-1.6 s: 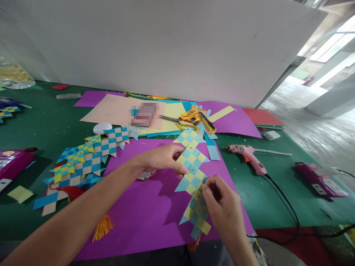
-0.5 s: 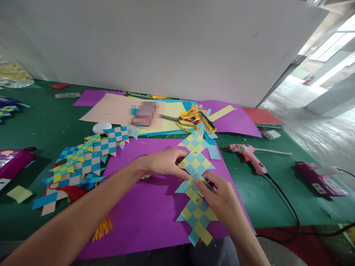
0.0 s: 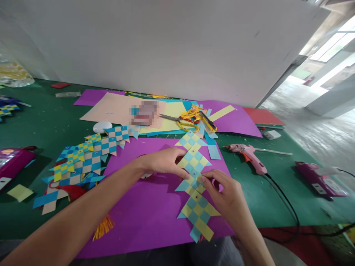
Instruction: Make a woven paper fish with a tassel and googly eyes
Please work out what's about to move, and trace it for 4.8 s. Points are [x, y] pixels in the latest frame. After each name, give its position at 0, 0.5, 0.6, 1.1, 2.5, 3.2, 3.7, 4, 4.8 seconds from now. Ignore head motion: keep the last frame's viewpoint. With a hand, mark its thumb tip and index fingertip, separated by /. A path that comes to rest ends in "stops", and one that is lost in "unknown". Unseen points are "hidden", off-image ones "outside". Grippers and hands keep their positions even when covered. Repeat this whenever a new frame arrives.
yellow and blue woven paper fish with tassel: [195, 183] [196, 183] [196, 183] [195, 185] [196, 186] [194, 186] [195, 189] [195, 191] [193, 194]
left hand: [193, 181]/[183, 167] [193, 181]/[184, 167] [193, 181]/[186, 168] [193, 183]/[183, 168] [194, 186]/[185, 171] [192, 180]/[183, 170] [191, 183]/[187, 176] [195, 185]/[186, 175] [193, 185]/[189, 176]
right hand: [203, 177]/[201, 182] [215, 171]/[210, 179] [205, 176]/[205, 180] [210, 173]/[208, 181] [205, 171]/[209, 190] [202, 177]/[198, 178] [202, 178]/[198, 184] [206, 176]/[204, 181] [202, 180]/[201, 188]

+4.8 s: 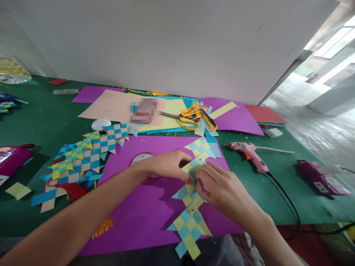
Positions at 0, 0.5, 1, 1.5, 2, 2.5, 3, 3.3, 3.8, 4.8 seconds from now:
yellow and blue woven paper fish with tassel: [193, 192] [193, 192] [193, 191] [192, 188] [190, 191] [186, 193] [180, 184] [181, 184] [179, 179] [197, 185]
left hand: [193, 184]/[189, 175] [197, 185]/[185, 173] [196, 184]/[185, 170] [204, 162]/[188, 166] [201, 162]/[186, 166] [197, 162]/[187, 170] [196, 152]/[180, 158] [198, 153]/[182, 159] [192, 143]/[183, 151] [200, 192]/[186, 184]
right hand: [202, 178]/[201, 186] [218, 170]/[216, 176] [226, 167]/[224, 169] [211, 161]/[205, 161] [206, 160]/[204, 163] [205, 162]/[204, 167] [209, 162]/[207, 165] [213, 160]/[211, 164] [190, 175]/[193, 185] [214, 179]/[215, 174]

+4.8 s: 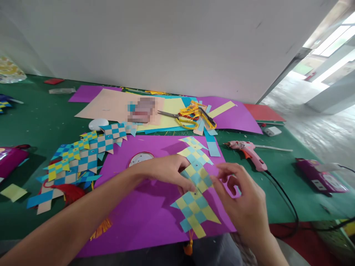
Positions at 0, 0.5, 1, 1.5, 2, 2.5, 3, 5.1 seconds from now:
yellow and blue woven paper fish with tassel: [196, 185] [194, 187] [193, 188] [195, 189] [195, 189] [204, 196] [194, 202] [220, 204]
left hand: [198, 192]/[184, 184] [198, 191]/[192, 184] [197, 193]/[195, 187] [197, 193]/[196, 188] [198, 193]/[196, 188] [201, 215]/[201, 210] [203, 157]/[188, 163] [174, 177]/[212, 192]
right hand: [213, 178]/[214, 173] [203, 190]/[199, 194] [199, 192]/[200, 201] [208, 199]/[206, 205] [220, 199]/[214, 204] [220, 172]/[213, 182] [204, 180]/[199, 182] [231, 219]/[213, 200]

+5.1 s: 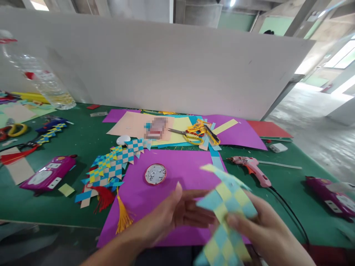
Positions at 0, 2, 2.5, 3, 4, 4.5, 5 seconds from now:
yellow and blue woven paper fish with tassel: [226, 218] [122, 154] stops
left hand: [183, 181]/[211, 197] [112, 205]/[127, 191] [132, 170]/[146, 160] [149, 144]/[150, 145] [141, 145]/[143, 144] [147, 149]/[145, 135] [141, 145]/[141, 134]

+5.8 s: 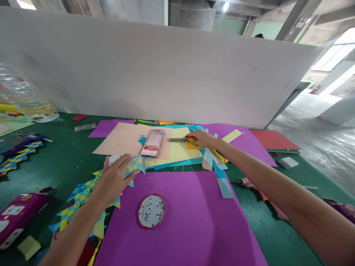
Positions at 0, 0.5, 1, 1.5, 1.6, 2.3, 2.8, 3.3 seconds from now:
round red dish of googly eyes: [151, 211] [151, 211] [153, 210] [175, 160] [176, 155] [178, 161] stops
pink hot glue gun: [263, 194] [263, 194] [263, 194] [275, 186] [277, 185] [296, 203] stops
light blue paper strip: [224, 185] [224, 185] [224, 185] [224, 185] [224, 185] [235, 188] [245, 198] [245, 198]
left hand: [138, 172]/[137, 157] [142, 177]/[142, 159] [154, 224]/[160, 194] [179, 169]/[179, 150] [181, 164]/[180, 147] outside outside outside

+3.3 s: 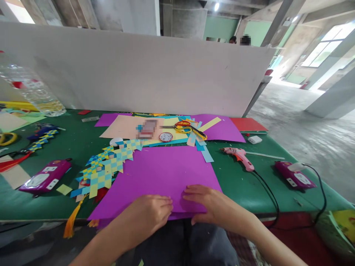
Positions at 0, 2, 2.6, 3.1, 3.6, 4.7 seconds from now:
large purple paper sheet: [165, 178] [268, 64] [258, 27] [204, 69] [206, 98] [196, 115]
large purple paper sheet: [175, 216] [167, 192] [167, 192] [168, 181] [166, 185] [166, 185]
left hand: [169, 209]/[175, 210] [163, 201]/[163, 178] [184, 202]/[189, 182] [186, 173]/[184, 158] [170, 153]/[167, 154] [168, 161]/[160, 169]
right hand: [189, 223]/[180, 196] [312, 72]/[316, 83] [329, 41]/[344, 72] [247, 77]/[260, 88] unknown

